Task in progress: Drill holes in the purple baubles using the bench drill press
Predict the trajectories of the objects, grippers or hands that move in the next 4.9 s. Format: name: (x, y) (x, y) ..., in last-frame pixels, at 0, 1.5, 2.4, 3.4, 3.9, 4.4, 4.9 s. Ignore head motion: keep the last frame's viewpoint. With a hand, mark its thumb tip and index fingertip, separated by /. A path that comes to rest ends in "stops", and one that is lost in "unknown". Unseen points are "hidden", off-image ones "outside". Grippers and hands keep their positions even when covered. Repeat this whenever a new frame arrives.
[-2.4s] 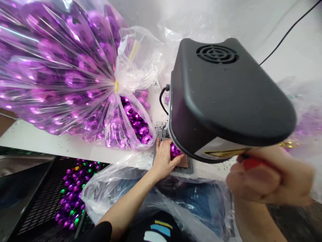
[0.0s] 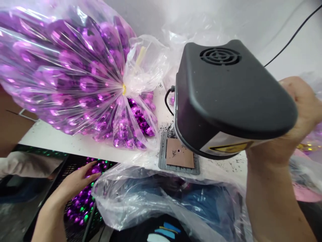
red drill press feed handle: (297, 111) (292, 103) (292, 105) hidden hidden (258, 165) (299, 132)
purple bauble: hidden (167, 148) (181, 150) (182, 149) (180, 151) (181, 150) (169, 192)
left hand: (100, 171)/(97, 163) (170, 149)/(168, 141) (186, 153)/(184, 146) (188, 154)/(185, 145) (186, 156)/(183, 147) (186, 154)/(182, 144) (156, 141)/(161, 137)
right hand: (281, 82)/(255, 106) (291, 80)/(260, 106) (275, 82)/(254, 106) unknown

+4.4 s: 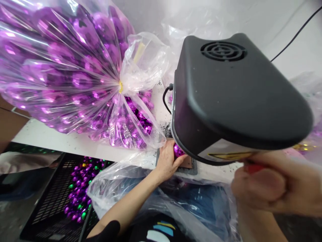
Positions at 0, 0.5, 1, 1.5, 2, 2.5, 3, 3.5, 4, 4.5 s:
red drill press feed handle: (258, 169) (304, 138) (304, 133) (305, 124) (306, 123) (306, 136) (246, 180) (235, 177) (253, 174) (298, 111)
purple bauble: (179, 150) (165, 193) hidden hidden hidden hidden hidden hidden hidden hidden
purple bauble: hidden hidden (143, 123) (170, 146) (178, 151) (178, 150) (178, 150) (177, 152) (178, 150) (173, 191)
left hand: (183, 154)/(179, 144) (153, 141)/(158, 136) (148, 129)/(145, 118) (173, 147)/(170, 139) (181, 155)/(178, 143) (184, 153)/(181, 148) (185, 155)/(182, 147) (184, 155)/(181, 147) (185, 154)/(182, 146) (169, 175)/(168, 159)
right hand: (245, 155)/(237, 150) (288, 115)/(250, 125) (280, 110)/(254, 125) (286, 98)/(266, 123) (285, 98)/(266, 122) (275, 114)/(257, 130) (226, 170)/(224, 164) (223, 171)/(219, 172) (247, 152)/(235, 147) (279, 83)/(264, 113)

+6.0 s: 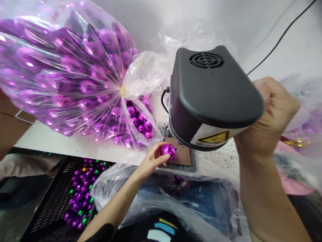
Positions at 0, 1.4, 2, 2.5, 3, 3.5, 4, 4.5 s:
red drill press feed handle: (268, 102) (269, 100) (235, 168) (229, 170) (248, 152) (272, 101) (269, 101) (267, 102)
purple bauble: (169, 152) (176, 151) (177, 149) (176, 150) (177, 148) (162, 185) hidden hidden
purple bauble: hidden hidden hidden hidden hidden hidden (142, 127) (167, 152)
left hand: (171, 155)/(170, 145) (184, 155)/(181, 147) (185, 154)/(183, 145) (184, 154)/(181, 143) (185, 154)/(181, 143) (161, 155)/(160, 143) (151, 131)/(142, 118) (166, 150)/(169, 143)
right hand: (256, 80)/(239, 106) (254, 87)/(238, 108) (221, 159)/(219, 164) (214, 162)/(213, 164) (235, 144)/(229, 142) (254, 86)/(245, 105) (252, 85)/(241, 104) (255, 82)/(242, 106)

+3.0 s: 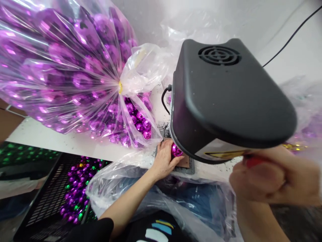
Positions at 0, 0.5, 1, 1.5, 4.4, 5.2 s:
red drill press feed handle: (257, 163) (292, 108) (289, 108) (288, 109) (256, 163) (296, 126)
purple bauble: (176, 150) (159, 189) hidden hidden hidden hidden
purple bauble: hidden hidden (141, 127) (166, 154) (177, 150) hidden
left hand: (184, 156)/(181, 144) (159, 157)/(159, 144) (150, 131)/(141, 117) (165, 152)/(168, 144) (181, 156)/(178, 145) (149, 135)/(148, 128)
right hand: (242, 153)/(234, 149) (271, 89)/(258, 111) (270, 88)/(252, 108) (277, 84)/(254, 111) (244, 154)/(232, 148) (291, 106)/(250, 120)

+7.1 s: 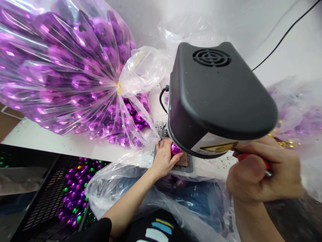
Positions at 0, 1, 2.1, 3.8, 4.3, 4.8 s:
red drill press feed handle: (257, 162) (231, 173) (253, 149) (271, 106) (273, 107) (274, 108)
purple bauble: hidden hidden hidden (165, 152) (174, 149) (175, 150)
left hand: (181, 152)/(178, 144) (180, 154)/(179, 144) (180, 152)/(177, 144) (167, 149)/(167, 144) (178, 150)/(175, 144) (183, 153)/(177, 143)
right hand: (237, 150)/(231, 146) (215, 167)/(214, 161) (250, 141)/(232, 139) (265, 80)/(242, 109) (271, 80)/(245, 110) (268, 80)/(240, 109)

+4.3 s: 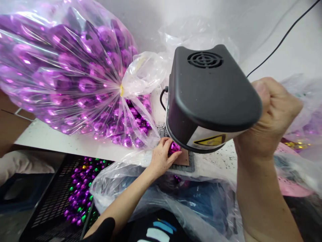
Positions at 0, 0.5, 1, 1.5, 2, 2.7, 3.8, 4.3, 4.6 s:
red drill press feed handle: (267, 104) (268, 106) (242, 171) (243, 163) (244, 155) (277, 127) (275, 114) stops
purple bauble: (175, 148) (176, 149) (176, 149) (176, 148) (176, 148) (165, 184) hidden hidden hidden
purple bauble: hidden hidden hidden hidden hidden (140, 125) (169, 150) (176, 148) (176, 148)
left hand: (179, 150)/(177, 144) (185, 153)/(179, 143) (184, 153)/(179, 146) (184, 153)/(179, 145) (184, 152)/(178, 144) (146, 132)/(149, 130) (172, 152)/(170, 144) (181, 151)/(178, 145) (182, 151)/(179, 146)
right hand: (262, 79)/(241, 108) (260, 79)/(237, 108) (221, 157)/(221, 158) unknown

